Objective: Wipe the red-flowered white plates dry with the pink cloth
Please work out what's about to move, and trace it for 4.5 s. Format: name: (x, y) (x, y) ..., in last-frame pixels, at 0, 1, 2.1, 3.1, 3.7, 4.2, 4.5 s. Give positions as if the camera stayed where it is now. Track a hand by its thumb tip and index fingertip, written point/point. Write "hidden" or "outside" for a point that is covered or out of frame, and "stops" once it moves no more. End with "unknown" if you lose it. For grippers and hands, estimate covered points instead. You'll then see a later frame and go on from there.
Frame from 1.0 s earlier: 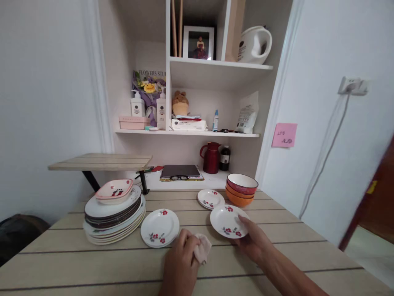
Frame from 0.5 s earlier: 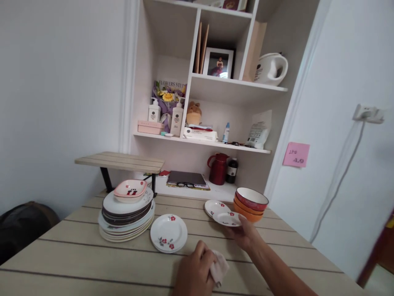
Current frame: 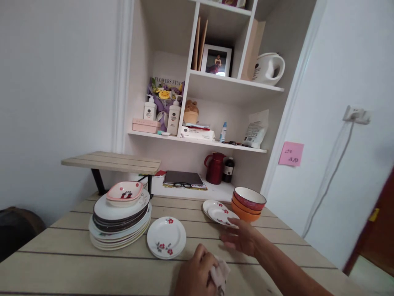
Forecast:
pink cloth: (220, 273) (207, 258) (202, 291) (210, 295) (203, 288) (209, 267) (205, 275)
red-flowered white plate: (223, 215) (217, 209) stops
left hand: (206, 280)/(216, 269) (200, 260)/(206, 255) (208, 272)/(199, 264) (204, 273)/(198, 252) (198, 283)/(193, 283) (201, 272)/(197, 245) (216, 289)/(199, 248)
right hand: (227, 220)/(227, 222) (221, 216)/(233, 216) (202, 284)/(195, 260) (211, 266)/(209, 259) (219, 256)/(195, 261) (215, 290)/(210, 265) outside/(210, 279)

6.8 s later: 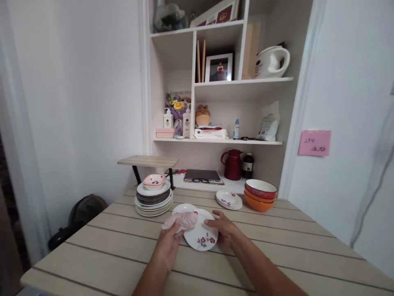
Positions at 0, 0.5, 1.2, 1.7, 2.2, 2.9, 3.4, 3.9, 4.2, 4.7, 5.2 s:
pink cloth: (182, 222) (185, 220) (226, 234) (219, 234) (214, 226) (218, 230) (213, 232) (214, 233) (231, 244) (220, 236) (224, 236)
red-flowered white plate: (201, 229) (206, 236) (225, 232) (228, 231) (220, 236) (226, 231) (221, 237) (220, 240) (228, 233) (227, 236) (222, 239)
left hand: (182, 220)/(182, 216) (186, 220)/(185, 215) (220, 245)/(234, 238) (214, 249)/(227, 232) (209, 235)/(219, 223) (215, 242)/(223, 231) (208, 239)/(216, 225) (207, 241)/(217, 226) (218, 255)/(235, 242) (213, 255)/(226, 236) (211, 248)/(224, 228)
right hand: (204, 222)/(208, 213) (206, 228)/(202, 225) (234, 220)/(221, 222) (238, 219)/(227, 218) (231, 220)/(217, 220) (238, 219)/(221, 219) (232, 220)/(214, 222) (231, 221)/(213, 222) (239, 218)/(222, 222) (238, 221)/(222, 222) (232, 221)/(216, 221)

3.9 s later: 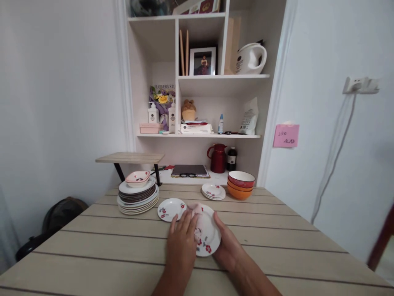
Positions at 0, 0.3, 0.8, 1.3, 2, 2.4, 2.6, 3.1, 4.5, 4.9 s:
pink cloth: (197, 224) (212, 233) (203, 227) (207, 226) (197, 223) (204, 232) (217, 217) (200, 219) (197, 229) (199, 226)
red-flowered white plate: (203, 230) (210, 223) (209, 226) (204, 229) (204, 231) (204, 231) (213, 219) (195, 218) (188, 220) (191, 221)
left hand: (190, 233)/(200, 218) (201, 244)/(216, 231) (196, 245)/(209, 226) (194, 239)/(206, 218) (198, 240)/(194, 212) (206, 249)/(204, 218) (191, 214)/(183, 203) (194, 214)/(199, 209) (183, 212)/(193, 210) (184, 214)/(194, 210)
right hand: (213, 211)/(197, 215) (220, 208)/(205, 213) (219, 211)/(205, 214) (214, 211)/(200, 213) (211, 212)/(197, 215) (205, 225)/(203, 215) (216, 216)/(213, 209) (203, 219)/(207, 195) (206, 239)/(193, 226) (205, 236)/(194, 230)

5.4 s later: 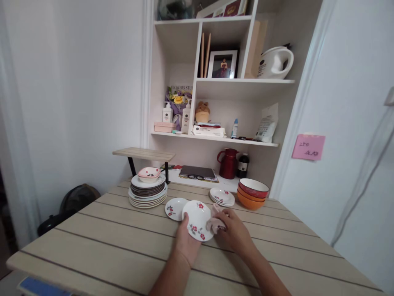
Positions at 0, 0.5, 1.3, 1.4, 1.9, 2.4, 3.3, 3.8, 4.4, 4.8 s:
pink cloth: (215, 220) (211, 226) (206, 218) (214, 216) (212, 217) (211, 218) (200, 232) (198, 222) (208, 226) (213, 222)
red-flowered white plate: (198, 220) (201, 224) (209, 233) (208, 229) (208, 230) (208, 230) (206, 230) (204, 230) (209, 234) (208, 232)
left hand: (191, 211)/(202, 209) (196, 214)/(206, 213) (198, 214)/(210, 215) (196, 214)/(208, 213) (196, 214)/(208, 213) (195, 214)/(209, 214) (193, 215)/(206, 215) (192, 216)/(206, 214) (195, 215)/(211, 215) (195, 215)/(212, 216)
right hand: (220, 231)/(211, 220) (217, 235)/(207, 227) (209, 229)/(202, 213) (214, 228)/(208, 215) (218, 229)/(211, 215) (213, 229)/(205, 217) (207, 236)/(193, 224) (202, 228)/(194, 209) (212, 230)/(205, 219) (221, 228)/(210, 217)

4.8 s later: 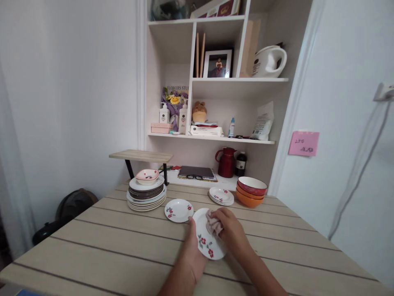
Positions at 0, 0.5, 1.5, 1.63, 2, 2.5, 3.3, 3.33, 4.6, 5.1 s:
pink cloth: (214, 223) (213, 217) (204, 235) (208, 229) (226, 215) (206, 227) (216, 220) (217, 221) (202, 235) (209, 229)
red-flowered white plate: (209, 234) (215, 238) (196, 219) (196, 219) (214, 234) (209, 232) (211, 229) (210, 228) (196, 221) (198, 223)
left hand: (195, 217)/(213, 216) (201, 217)/(218, 217) (182, 211)/(200, 207) (182, 211)/(199, 207) (198, 216)/(216, 217) (196, 215)/(212, 213) (196, 213)/(214, 210) (196, 213)/(214, 210) (187, 213)/(201, 210) (190, 213)/(203, 209)
right hand: (222, 228)/(211, 218) (219, 224)/(207, 211) (209, 236)/(198, 228) (213, 233)/(202, 224) (230, 218)/(220, 208) (213, 234)/(198, 224) (221, 225)/(210, 217) (222, 225)/(212, 218) (206, 236)/(197, 232) (212, 231)/(207, 225)

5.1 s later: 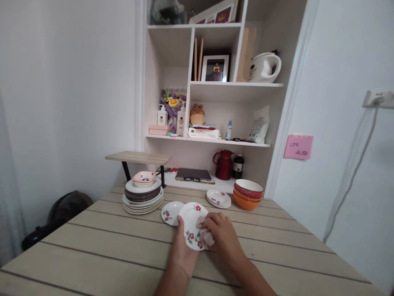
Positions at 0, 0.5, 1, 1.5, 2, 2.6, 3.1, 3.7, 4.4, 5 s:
pink cloth: (205, 233) (207, 225) (210, 224) (200, 236) (214, 220) (202, 234) (195, 242) (199, 237) (208, 226) (208, 220)
red-flowered white plate: (195, 226) (197, 227) (209, 239) (212, 240) (202, 227) (193, 222) (193, 222) (195, 226) (194, 223) (206, 234)
left hand: (186, 216)/(200, 212) (187, 216)/(200, 212) (196, 219)/(212, 220) (192, 219)/(211, 221) (187, 215)/(203, 211) (178, 215)/(198, 212) (179, 216)/(198, 213) (181, 215)/(197, 212) (180, 215)/(196, 208) (190, 218)/(207, 214)
right hand: (209, 234)/(203, 229) (210, 227)/(202, 222) (214, 224)/(205, 217) (202, 238)/(191, 228) (219, 223)/(206, 214) (204, 236)/(198, 231) (198, 250)/(186, 231) (213, 243)/(196, 227) (216, 228)/(202, 221) (217, 227)/(202, 216)

